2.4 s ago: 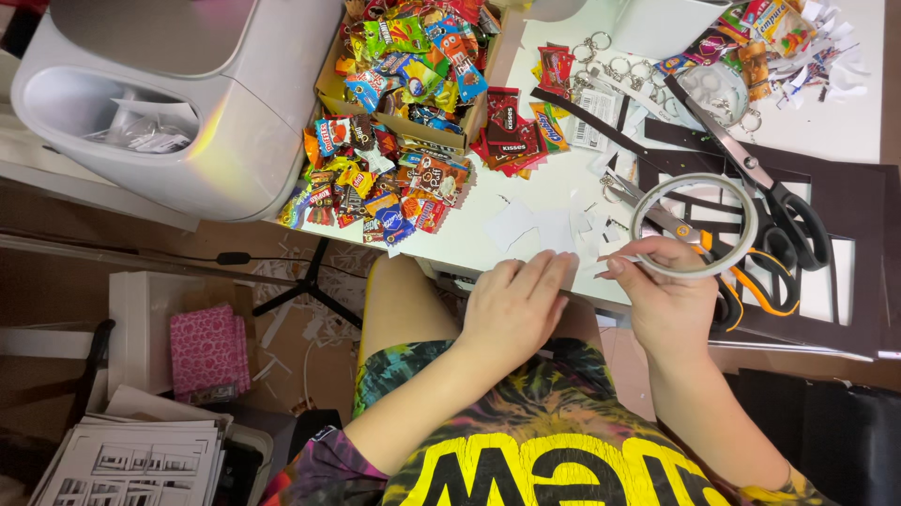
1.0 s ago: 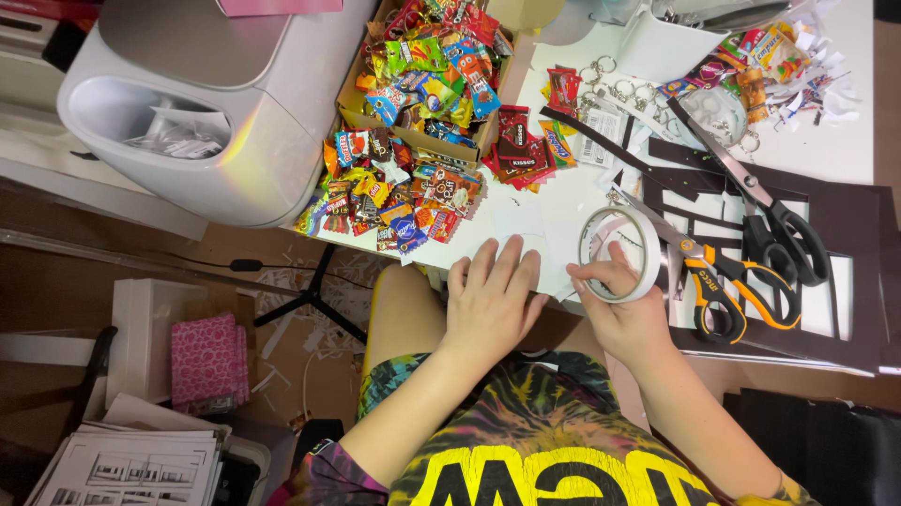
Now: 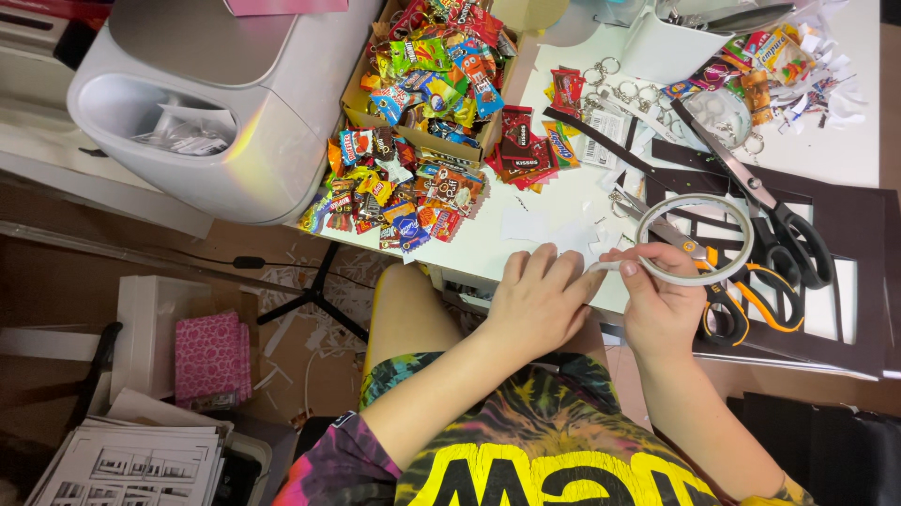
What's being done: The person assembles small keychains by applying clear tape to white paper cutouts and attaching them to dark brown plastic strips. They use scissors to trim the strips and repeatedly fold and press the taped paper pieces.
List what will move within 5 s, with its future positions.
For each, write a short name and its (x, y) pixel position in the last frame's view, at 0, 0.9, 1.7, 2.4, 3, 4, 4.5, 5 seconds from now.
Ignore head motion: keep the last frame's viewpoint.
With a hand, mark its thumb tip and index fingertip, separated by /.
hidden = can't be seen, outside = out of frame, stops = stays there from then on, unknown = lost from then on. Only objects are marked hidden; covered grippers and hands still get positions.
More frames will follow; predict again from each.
roll of white double-sided tape: (694, 239) (706, 237) (701, 239) (701, 242) (692, 236) (573, 225) (549, 209) (532, 203)
small white paper cutout: (566, 236) (566, 236) (561, 238) (576, 236) (526, 253) (494, 281) (464, 273) (447, 266)
left hand: (590, 303)/(597, 268) (592, 308)/(593, 265) (576, 255)/(549, 227) (567, 250)/(567, 250) (510, 273)/(516, 247) (491, 280)/(481, 240) (463, 275)/(452, 228) (448, 267)/(427, 220)
right hand: (621, 263)/(637, 251) (635, 260)/(652, 246) (632, 262)/(648, 248) (617, 265)/(647, 248) (599, 266)/(631, 243) (512, 256)/(537, 231) (483, 246)/(508, 220) (465, 241)/(490, 215)

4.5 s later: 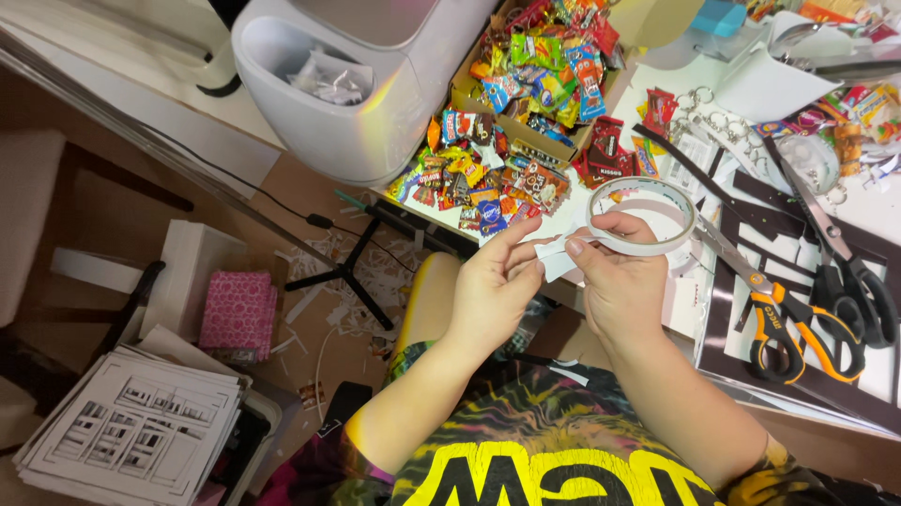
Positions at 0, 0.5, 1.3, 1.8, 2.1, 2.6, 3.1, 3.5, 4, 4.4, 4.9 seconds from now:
roll of white double-sided tape: (641, 216) (627, 208) (630, 218) (658, 220) (637, 226) (636, 226) (651, 232) (685, 236) (644, 243) (644, 243) (651, 243)
small white paper cutout: (556, 260) (542, 251) (543, 259) (549, 260) (556, 261) (556, 264) (560, 285) (545, 265) (567, 283) stops
left hand: (543, 265)/(539, 219) (531, 255)/(518, 207) (532, 259)/(516, 212) (528, 266)/(521, 221) (538, 268)/(524, 220) (541, 273)/(530, 228) (550, 264)/(531, 220) (531, 263)/(532, 246) (565, 289)/(565, 261) stops
right hand: (566, 241)/(595, 221) (550, 233)/(579, 213) (548, 242)/(578, 223) (593, 232)/(624, 216) (569, 245)/(598, 226) (564, 245)/(593, 224) (567, 275)/(602, 240) (600, 269)/(645, 238) (572, 271)/(606, 245) stops

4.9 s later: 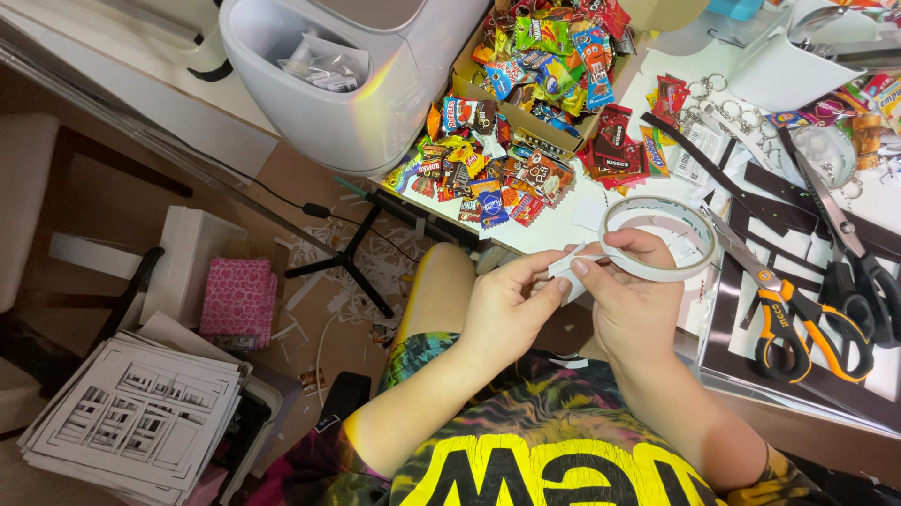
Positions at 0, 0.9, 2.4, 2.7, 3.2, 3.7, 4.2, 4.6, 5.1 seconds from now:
roll of white double-sided tape: (657, 239) (682, 263) (676, 248) (661, 256) (648, 236) (653, 268) (711, 336) (705, 372) (710, 355)
small white paper cutout: (569, 274) (575, 268) (574, 288) (565, 293) (555, 291) (552, 297) (570, 314) (585, 294) (568, 325)
left hand: (566, 282)/(568, 255) (560, 270)/(563, 264) (560, 279)/(548, 285) (564, 271)/(561, 274) (552, 268)/(556, 266) (548, 262)/(556, 263) (572, 280)/(577, 279) (571, 300)/(578, 295) (582, 321)/(579, 321)
right hand: (572, 260)/(609, 239) (586, 257)/(617, 248) (585, 259)/(610, 251) (571, 266)/(592, 251) (584, 258)/(583, 247) (580, 298)/(572, 275) (605, 346)/(603, 306) (588, 328)/(606, 333) (582, 324)/(603, 341)

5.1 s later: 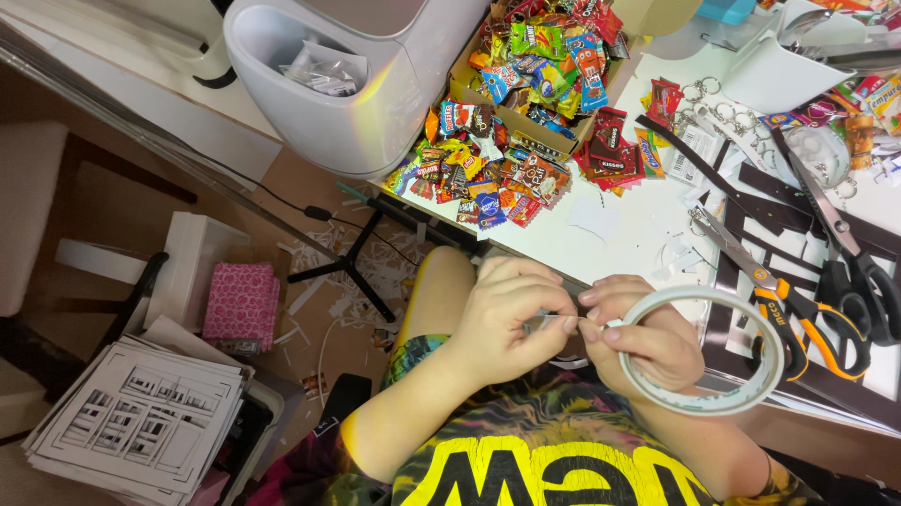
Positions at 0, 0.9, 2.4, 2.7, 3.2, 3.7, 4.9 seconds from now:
roll of white double-sided tape: (700, 350) (693, 288) (662, 277) (670, 278) (667, 276) (686, 282) (657, 281)
small white paper cutout: (562, 322) (555, 249) (536, 277) (550, 257) (552, 259) (557, 299) (570, 293)
left hand: (575, 318)/(572, 318) (545, 272)/(536, 229) (542, 276)/(525, 236) (547, 282)/(544, 280) (561, 293)/(559, 292) (545, 291)/(549, 272) (563, 292)/(567, 265)
right hand: (575, 322)/(596, 337) (602, 299)/(633, 293) (566, 284)/(615, 246) (583, 268)/(634, 238) (575, 273)/(628, 241) (593, 273)/(627, 253) (569, 277)/(600, 265)

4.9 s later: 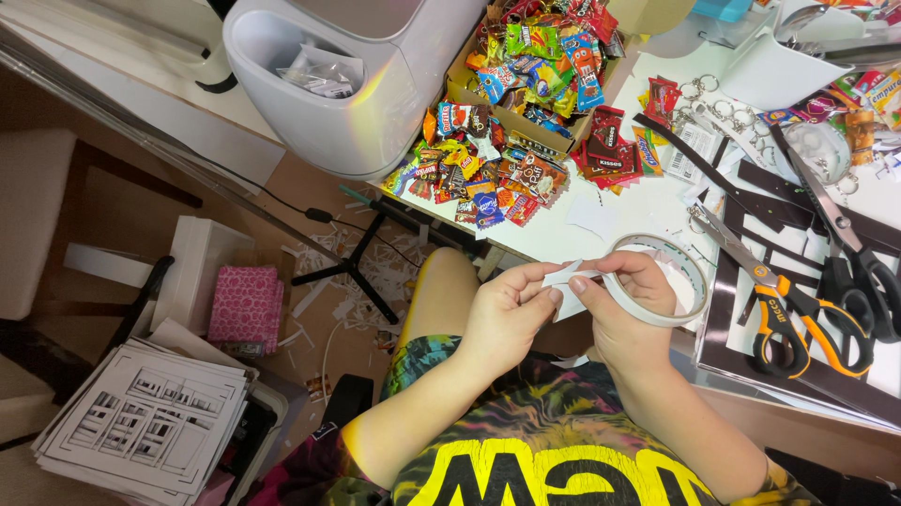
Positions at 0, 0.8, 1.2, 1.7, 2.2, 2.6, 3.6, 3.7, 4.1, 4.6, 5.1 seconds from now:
roll of white double-sided tape: (655, 280) (654, 285) (666, 276) (661, 265) (670, 265) (651, 281) (628, 265) (627, 264) (621, 262) (624, 264) (672, 272)
small white paper cutout: (569, 292) (561, 286) (566, 285) (554, 271) (571, 290) (564, 306) (550, 309) (549, 308) (542, 324) (545, 323) (540, 284)
left hand: (561, 291)/(565, 264) (541, 276)/(547, 269) (542, 279)/(547, 270) (573, 285)/(554, 246) (550, 282)/(549, 267) (559, 282)/(558, 277) (550, 286)/(555, 283) (551, 282)/(556, 280) (547, 286)/(553, 290) (553, 282)/(559, 286) (546, 289)/(545, 257)
right hand: (567, 276)/(598, 264) (571, 276)/(596, 264) (581, 269)/(606, 257) (576, 271)/(601, 258) (583, 268)/(607, 257) (570, 277)/(583, 273) (565, 288)/(563, 285) (563, 289)/(562, 285) (561, 295)/(563, 294) (573, 296)/(577, 290) (592, 294)/(601, 287)

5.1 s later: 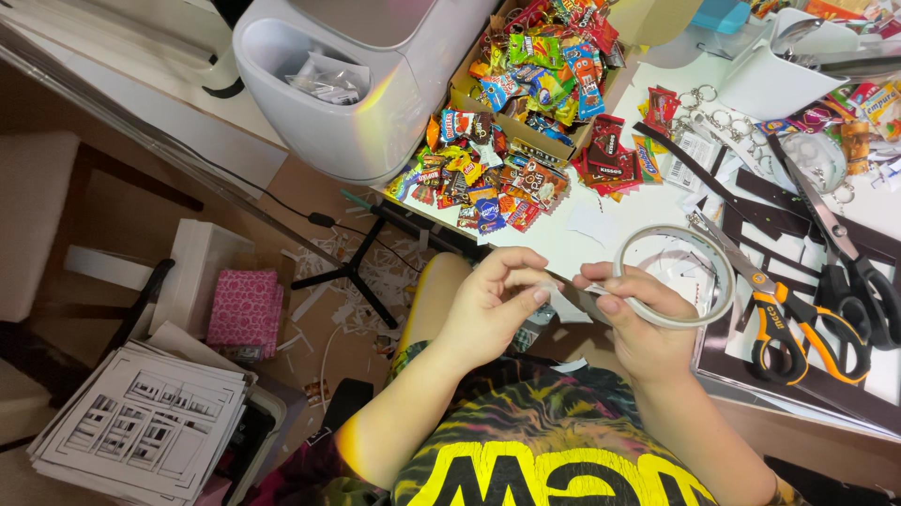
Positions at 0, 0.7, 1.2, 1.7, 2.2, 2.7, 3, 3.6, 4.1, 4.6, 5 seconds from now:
roll of white double-sided tape: (674, 277) (670, 308) (641, 292) (637, 292) (642, 293) (641, 294) (637, 294) (638, 292) (637, 294) (656, 282) (675, 282)
small white paper cutout: (543, 288) (563, 277) (569, 287) (566, 295) (568, 298) (567, 297) (562, 289) (566, 293) (563, 290) (562, 282) (566, 291)
left hand: (550, 293)/(549, 261) (540, 286)/(539, 296) (561, 296)/(551, 264) (563, 300)/(566, 275) (562, 300)/(570, 279) (559, 299)/(568, 276) (548, 294)/(556, 267) (557, 296)/(568, 272) (562, 292)/(562, 260) (549, 286)/(536, 245) (562, 292)/(549, 254)
right hand: (596, 298)/(604, 292) (594, 316)/(602, 314) (586, 287)/(587, 279) (580, 287)/(583, 280) (578, 287)/(582, 281) (581, 292)/(584, 284) (578, 296)/(582, 286) (579, 286)/(582, 279) (575, 290)/(579, 279) (583, 288)/(598, 273) (584, 287)/(608, 279)

